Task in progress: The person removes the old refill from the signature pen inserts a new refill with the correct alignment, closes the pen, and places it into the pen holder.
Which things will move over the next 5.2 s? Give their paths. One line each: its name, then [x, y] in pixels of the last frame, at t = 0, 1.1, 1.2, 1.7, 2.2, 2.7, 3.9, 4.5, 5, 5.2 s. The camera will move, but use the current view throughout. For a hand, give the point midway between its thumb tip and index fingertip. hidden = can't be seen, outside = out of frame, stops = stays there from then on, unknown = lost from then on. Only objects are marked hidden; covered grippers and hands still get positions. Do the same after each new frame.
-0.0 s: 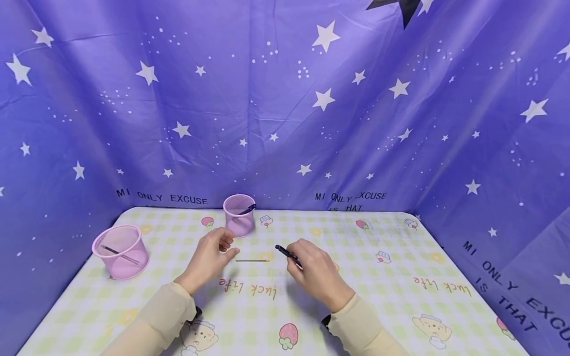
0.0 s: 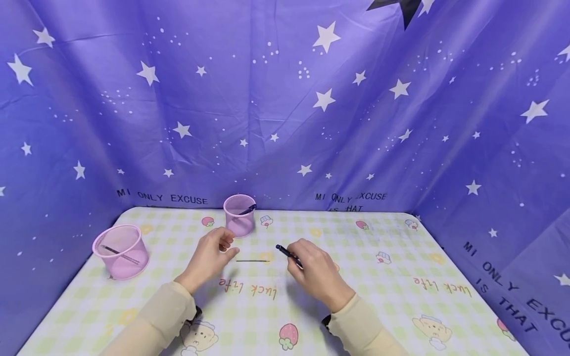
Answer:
black signature pen: [290, 256] [293, 245] [293, 244] [291, 238] [291, 234] [290, 231] [279, 219] [271, 210] [264, 206] [261, 205]
left hand: [242, 246] [235, 226] [236, 225] [237, 220] [240, 216] stops
right hand: [297, 257] [299, 246] [299, 245] [299, 243] [298, 239] [296, 236] [287, 218] [284, 206] [278, 204] [275, 203]

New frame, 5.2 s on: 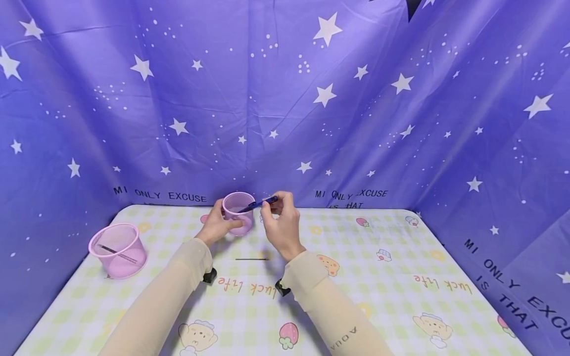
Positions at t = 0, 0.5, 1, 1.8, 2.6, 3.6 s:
black signature pen: [260, 204] [253, 205] [249, 208] [246, 209] [244, 211] [243, 212]
right hand: [275, 202] [266, 204] [262, 205] [260, 207] [255, 207] [252, 210]

